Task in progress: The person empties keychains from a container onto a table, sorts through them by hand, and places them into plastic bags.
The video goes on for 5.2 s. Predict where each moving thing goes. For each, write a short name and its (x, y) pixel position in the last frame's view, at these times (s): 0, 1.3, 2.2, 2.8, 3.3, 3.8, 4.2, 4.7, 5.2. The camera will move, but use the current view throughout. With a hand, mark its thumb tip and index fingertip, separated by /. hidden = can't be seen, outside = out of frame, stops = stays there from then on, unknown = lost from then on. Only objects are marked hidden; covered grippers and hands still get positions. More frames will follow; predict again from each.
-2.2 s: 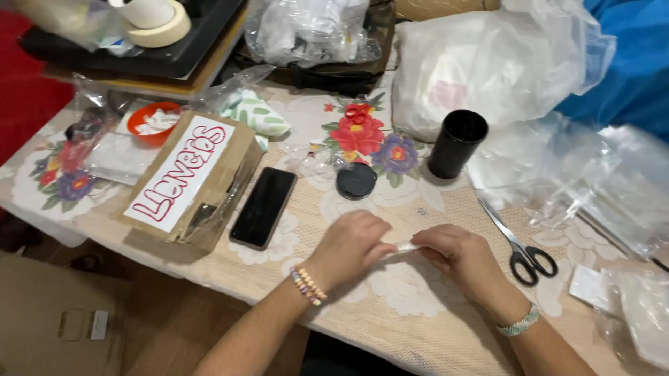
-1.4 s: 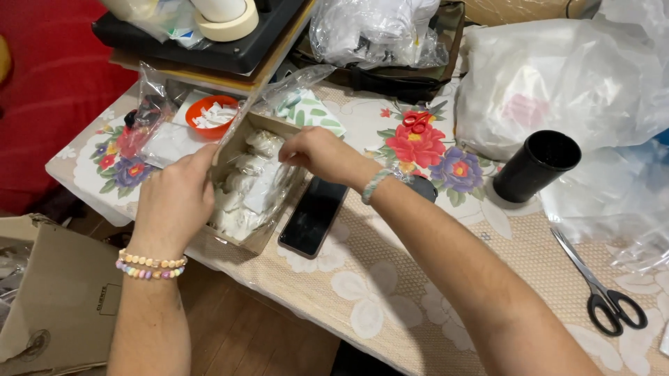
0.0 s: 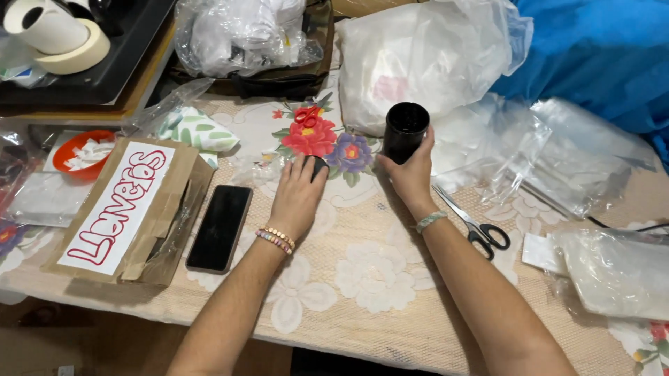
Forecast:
black cylindrical container: (403, 136) (402, 208) (439, 208) (431, 180) (363, 143) (354, 136) stops
pile of metal key rings: hidden hidden (411, 259) (414, 241) stops
small bunch of metal key rings: hidden hidden hidden hidden hidden (438, 249) (436, 232) (440, 202) (416, 221)
left hand: (320, 190)/(326, 168) (367, 182)/(386, 190) (388, 201)/(411, 209) (410, 217)/(384, 171) (375, 164)/(347, 127) (383, 188)/(371, 167) (403, 204)/(420, 202) (400, 197)/(425, 203) (392, 201)/(423, 207)
right hand: (376, 157)/(431, 122) (397, 229)/(420, 177) (436, 226)/(451, 159) (473, 169)/(437, 183) (429, 223)/(430, 210) (436, 258)/(442, 245) (437, 236)/(438, 225) (439, 211)/(443, 192) (425, 220)/(429, 200)

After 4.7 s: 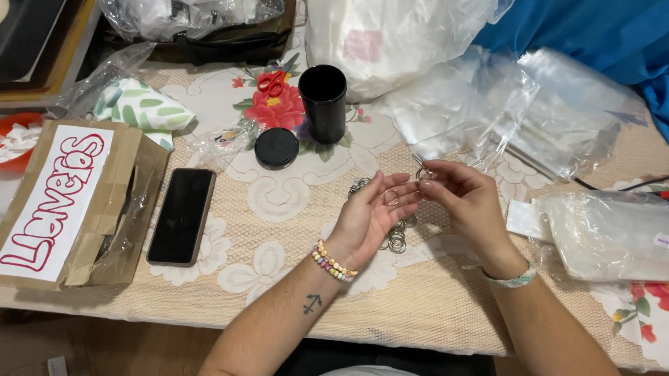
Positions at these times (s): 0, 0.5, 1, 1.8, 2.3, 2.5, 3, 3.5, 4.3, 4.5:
small bunch of metal key rings: (422, 175) (397, 198) (404, 191) (382, 199) (391, 200) (390, 198) (398, 190) (405, 189) stops
left hand: (378, 171)/(406, 176) (370, 176)/(404, 181) (395, 190)/(398, 177) (369, 172)/(400, 174) (380, 175)/(403, 181) (378, 170)/(404, 176) (380, 170)/(411, 175) (418, 206)/(410, 175) stops
right hand: (421, 186)/(425, 164) (405, 197)/(409, 175) (433, 169)/(419, 165) (394, 209)/(395, 193) (395, 199)/(400, 195) (389, 204)/(388, 199) (397, 200)/(395, 195) (402, 201)/(401, 196) stops

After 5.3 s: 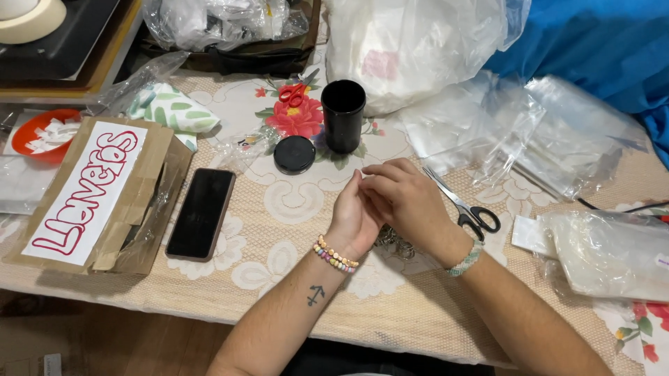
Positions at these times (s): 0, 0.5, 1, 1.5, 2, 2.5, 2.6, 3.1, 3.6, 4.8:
small bunch of metal key rings: (378, 188) (356, 182) (357, 184) (369, 194) (373, 195) (377, 196) (375, 196) (381, 180) (384, 182) (411, 201)
left hand: (357, 164)/(378, 177) (346, 156)/(360, 165) (346, 158)/(367, 164) (376, 168)/(387, 177) (390, 171)/(408, 195) (385, 173)/(395, 186) (379, 174)/(388, 175) (381, 183)/(386, 164) (381, 177)/(390, 169) (392, 174)/(417, 181)
right hand: (367, 189)/(362, 190) (420, 213)/(416, 202) (407, 217)/(401, 205) (418, 200)/(415, 193) (444, 191)/(433, 182) (438, 193)/(427, 182) (441, 192)/(429, 182) (447, 192)/(437, 179) (447, 186)/(434, 181) (403, 214)/(407, 206)

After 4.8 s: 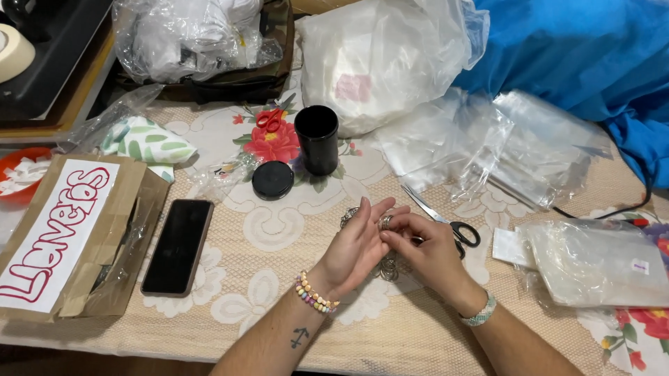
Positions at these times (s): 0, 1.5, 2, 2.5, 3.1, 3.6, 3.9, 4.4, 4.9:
black cylindrical container: (318, 140) (322, 159) stops
small bunch of metal key rings: (386, 222) (413, 205) (401, 223) (395, 226) (387, 216) (374, 223) (351, 226) (346, 219) (347, 223)
left hand: (363, 198)/(392, 202) (352, 183)/(282, 135) (409, 236)/(404, 201) (404, 240)/(405, 213) (388, 221)/(392, 200) (348, 195)/(381, 203) (352, 207)/(366, 184) (310, 191)/(356, 175) (319, 193)/(359, 183)
right hand: (379, 236)/(383, 228) (414, 211)/(406, 208) (391, 234)/(391, 234) (392, 240)/(392, 232) (402, 236)/(403, 237) (400, 227)/(401, 227) (385, 240)/(380, 239) (359, 223)/(353, 220) (353, 213)/(341, 207)

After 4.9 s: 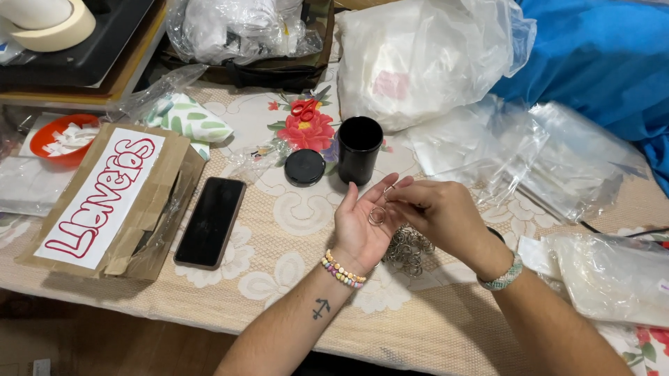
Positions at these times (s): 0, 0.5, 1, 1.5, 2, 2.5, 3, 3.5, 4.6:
small bunch of metal key rings: (377, 215) (378, 218) (384, 220) (383, 222) (379, 223) (375, 224) (381, 220) (392, 224) (390, 225)
left hand: (354, 184)/(393, 178) (362, 184)/(397, 185) (366, 189)/(394, 194) (371, 192)/(395, 198) (382, 200)/(391, 200) (377, 187)/(389, 196) (387, 191)/(398, 199) (392, 191)/(415, 213) (391, 192)/(410, 208)
right hand: (391, 204)/(381, 197) (439, 188)/(427, 178) (387, 188)/(378, 179) (396, 210)/(375, 186) (380, 204)/(369, 170) (415, 285)/(416, 272) (420, 260)/(423, 255) (396, 227)/(399, 219) (395, 221)/(400, 211)

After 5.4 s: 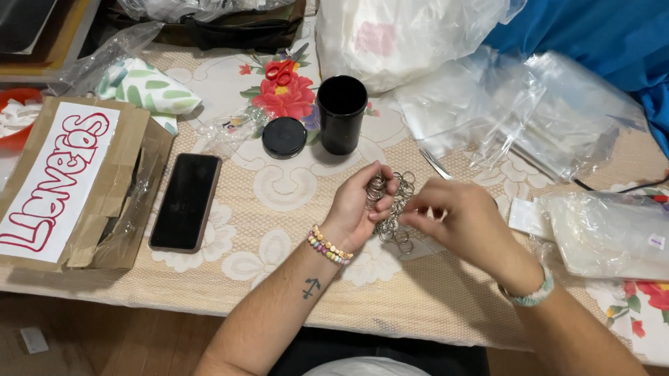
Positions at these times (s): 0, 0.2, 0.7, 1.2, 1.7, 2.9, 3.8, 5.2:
small bunch of metal key rings: (376, 188) (376, 189) (378, 191) (387, 203) (379, 191) (390, 204) (373, 188) hidden
small empty clear plastic bag: (512, 122) (512, 122) (512, 122) (512, 122) (512, 122) (512, 122) (512, 122) (596, 64)
left hand: (377, 162)/(392, 172) (377, 165)/(390, 172) (379, 164)/(390, 179) (392, 164)/(410, 190) (376, 163)/(386, 175) (398, 169)/(406, 180) (367, 155)/(384, 170) (395, 161)/(398, 182)
right hand: (404, 224)/(404, 215) (408, 257)/(409, 247) (406, 244)/(408, 239) (392, 191)/(394, 187) (386, 204)/(390, 187) (378, 217)/(386, 209) (370, 202)/(377, 185) (625, 82)/(613, 72)

